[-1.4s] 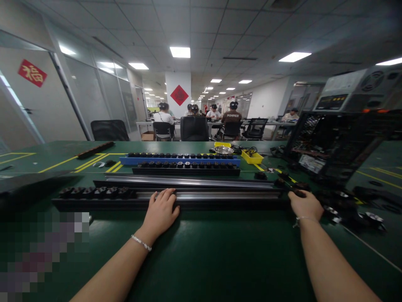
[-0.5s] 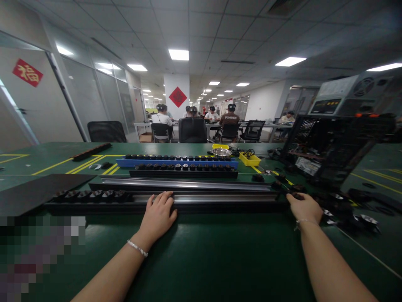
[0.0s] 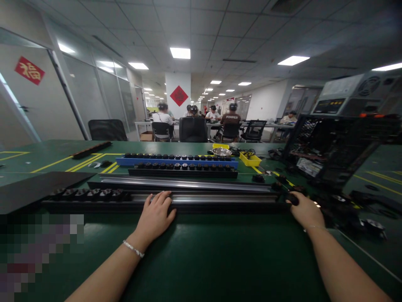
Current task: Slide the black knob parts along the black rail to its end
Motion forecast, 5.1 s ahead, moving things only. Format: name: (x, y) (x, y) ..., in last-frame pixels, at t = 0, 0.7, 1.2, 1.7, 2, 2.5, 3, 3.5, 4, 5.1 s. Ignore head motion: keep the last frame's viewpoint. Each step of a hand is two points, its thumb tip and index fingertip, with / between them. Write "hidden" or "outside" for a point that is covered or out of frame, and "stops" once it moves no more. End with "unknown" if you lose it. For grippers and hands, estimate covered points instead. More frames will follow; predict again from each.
black knob part: (120, 195) (120, 195) (105, 195) (123, 195) (130, 195) (136, 195) (148, 194) (155, 196) (162, 195) (171, 196)
left hand: (173, 209)/(173, 204) (154, 193)/(150, 185) (137, 196)/(128, 190) (143, 196)/(137, 190) (146, 196)/(142, 190) (150, 196)/(146, 190) (158, 198)/(156, 189) (165, 201)/(162, 194) (170, 203)/(168, 195) (175, 208)/(178, 197)
right hand: (289, 200)/(290, 195) (293, 194)/(292, 188) (253, 195)/(251, 190) stops

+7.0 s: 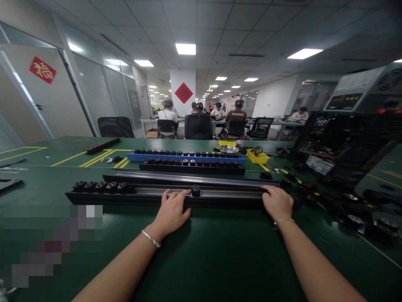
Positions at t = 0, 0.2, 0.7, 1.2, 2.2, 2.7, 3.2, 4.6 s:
black knob part: (195, 190) (197, 191) (198, 191) (201, 190) (209, 190) (215, 191) (219, 191) (229, 191)
right hand: (267, 194)/(261, 188) (264, 192)/(259, 187) (214, 201)/(210, 192) (198, 192)/(202, 188) (207, 191)/(209, 190) (213, 190)/(214, 192) (214, 191)/(216, 190) (226, 191)/(228, 193)

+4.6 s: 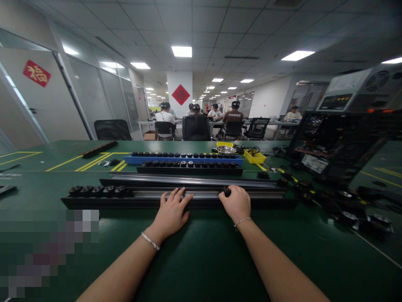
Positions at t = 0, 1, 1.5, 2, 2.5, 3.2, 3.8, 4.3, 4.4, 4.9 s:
black knob part: (227, 192) (236, 193) (244, 193) (247, 192) (256, 192) (265, 193) (284, 193) (296, 193) (297, 194) (312, 198)
right hand: (224, 192)/(226, 194) (232, 193)/(233, 192) (239, 192)/(240, 190) (241, 191)/(244, 192) (251, 191)/(254, 193) (260, 191)/(262, 193) (278, 191)/(282, 191) (287, 191)/(291, 192) (288, 191)/(293, 192) (302, 196)/(307, 197)

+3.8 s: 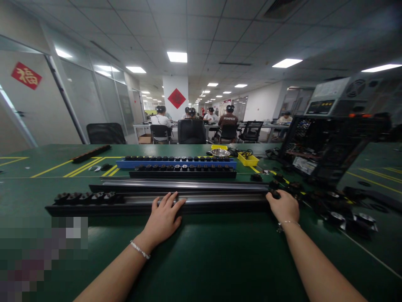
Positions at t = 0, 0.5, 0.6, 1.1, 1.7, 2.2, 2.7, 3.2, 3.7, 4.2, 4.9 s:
black knob part: (276, 195) (286, 195) (288, 196) (302, 199) (295, 199) hidden hidden hidden hidden hidden hidden
black knob part: (111, 197) (111, 197) (111, 197) (111, 197) (111, 197) (111, 197) (103, 198) (118, 197) (125, 196) (130, 196) (134, 196)
left hand: (178, 216)/(185, 200) (178, 216)/(185, 201) (178, 215)/(185, 200) (177, 216)/(185, 200) (177, 216)/(185, 200) (173, 205)/(174, 194) (128, 199)/(121, 195) (131, 198)/(128, 193) (137, 198)/(135, 193) (143, 198)/(141, 193) (146, 198)/(145, 195)
right hand: (269, 193)/(273, 193) (278, 193)/(282, 193) (279, 193)/(284, 193) (293, 198)/(297, 198) (289, 199)/(293, 196) (250, 192)/(247, 188) stops

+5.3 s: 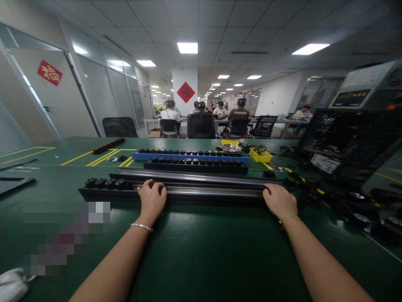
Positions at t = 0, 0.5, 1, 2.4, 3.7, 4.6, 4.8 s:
black knob part: (151, 184) (156, 185) (163, 186) (174, 186) (181, 187) (184, 188) (186, 187)
left hand: (163, 188)/(162, 186) (165, 189)/(164, 185) (170, 190)/(170, 185) (180, 193)/(180, 185) (184, 196)/(186, 184) (183, 196)/(180, 184) (183, 196)/(182, 184)

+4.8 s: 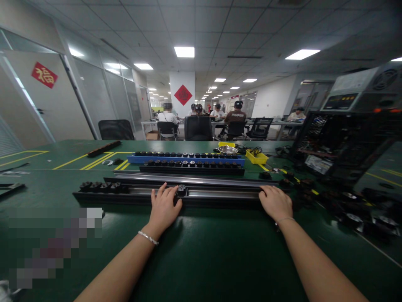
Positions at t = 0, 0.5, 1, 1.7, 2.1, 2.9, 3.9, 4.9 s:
black knob part: (182, 190) (184, 191) (188, 191) (192, 191) (195, 191) (198, 191) (200, 191) (206, 191)
left hand: (179, 199)/(178, 187) (180, 199)/(179, 188) (181, 201)/(182, 193) (185, 206)/(186, 197) (186, 209)/(190, 196) (188, 208)/(194, 195) stops
right hand: (263, 192)/(260, 188) (263, 192)/(260, 188) (263, 192)/(260, 188) (263, 192)/(260, 188) (263, 192)/(260, 188) (211, 202)/(206, 194) (211, 205)/(204, 195) (215, 203)/(209, 195)

